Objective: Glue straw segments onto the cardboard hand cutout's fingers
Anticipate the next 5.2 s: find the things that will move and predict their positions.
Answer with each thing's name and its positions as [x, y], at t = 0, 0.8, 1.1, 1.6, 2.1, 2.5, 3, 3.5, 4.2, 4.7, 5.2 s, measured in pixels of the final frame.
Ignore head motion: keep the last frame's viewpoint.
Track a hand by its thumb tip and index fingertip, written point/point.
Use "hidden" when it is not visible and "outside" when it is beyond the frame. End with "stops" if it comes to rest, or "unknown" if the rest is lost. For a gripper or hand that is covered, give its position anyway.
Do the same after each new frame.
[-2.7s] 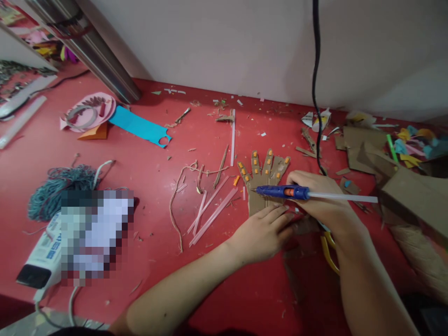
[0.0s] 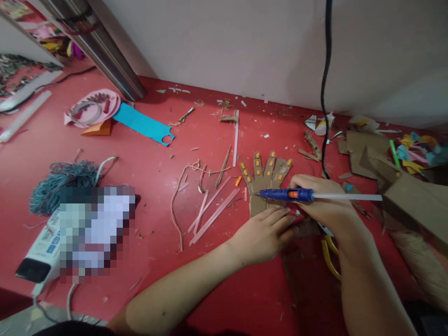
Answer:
blue hot glue gun: [290, 195] [290, 195] [292, 196] [300, 189] stops
right hand: [289, 192]/[295, 197] [288, 193]/[296, 196] [289, 193]/[295, 197] [300, 188]/[301, 189] [297, 186]/[302, 189] [297, 186]/[300, 189] [298, 186]/[304, 192] stops

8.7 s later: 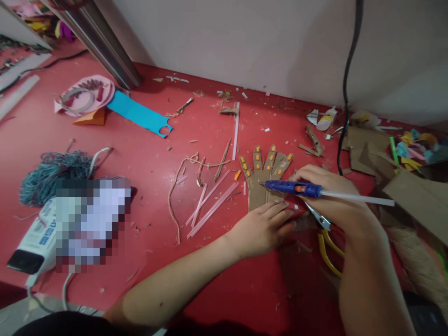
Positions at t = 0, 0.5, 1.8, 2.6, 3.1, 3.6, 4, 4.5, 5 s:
right hand: [297, 186]/[294, 189] [295, 184]/[295, 187] [294, 185]/[305, 193] [292, 181]/[309, 192] [295, 182]/[309, 190] [293, 180]/[309, 186] [296, 185]/[310, 191] [294, 187]/[306, 195] [292, 189]/[305, 193]

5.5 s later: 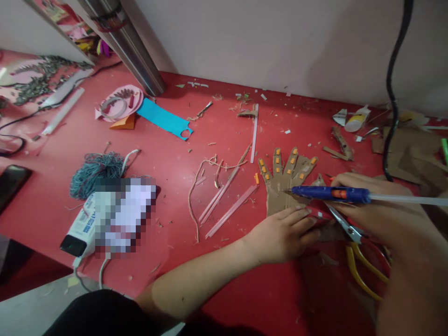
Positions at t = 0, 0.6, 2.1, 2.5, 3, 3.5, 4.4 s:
blue hot glue gun: [337, 194] hidden [313, 193] stops
left hand: [313, 244]/[319, 235] [314, 244]/[319, 234] [303, 225]/[296, 224] [273, 199]/[270, 188] [272, 199]/[269, 189] stops

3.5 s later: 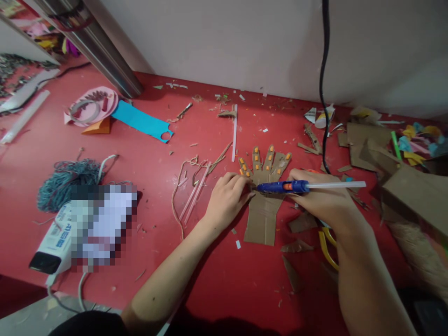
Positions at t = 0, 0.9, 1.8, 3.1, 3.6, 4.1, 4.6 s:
blue hot glue gun: [286, 187] [288, 187] [304, 179] [290, 138] stops
left hand: [254, 194]/[250, 187] [254, 193]/[249, 189] [254, 193]/[250, 190] [256, 198]/[247, 172] stops
right hand: [284, 185]/[298, 192] [283, 186]/[301, 192] [304, 186]/[295, 180] [253, 193]/[252, 179] stops

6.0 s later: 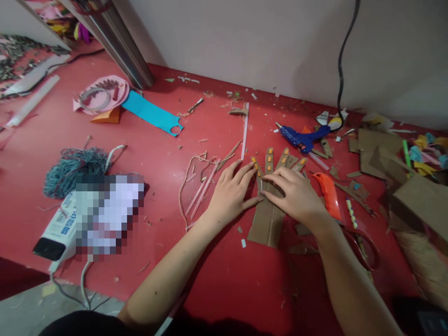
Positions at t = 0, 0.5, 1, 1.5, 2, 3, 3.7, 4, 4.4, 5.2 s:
right hand: [263, 189]/[260, 181] [263, 191]/[261, 182] [263, 191]/[261, 182] [263, 190]/[261, 181] [263, 189]/[261, 182] [263, 189]/[261, 183] [263, 189]/[261, 183] [262, 189]/[260, 182] [262, 189]/[260, 183] [286, 212]/[267, 202]

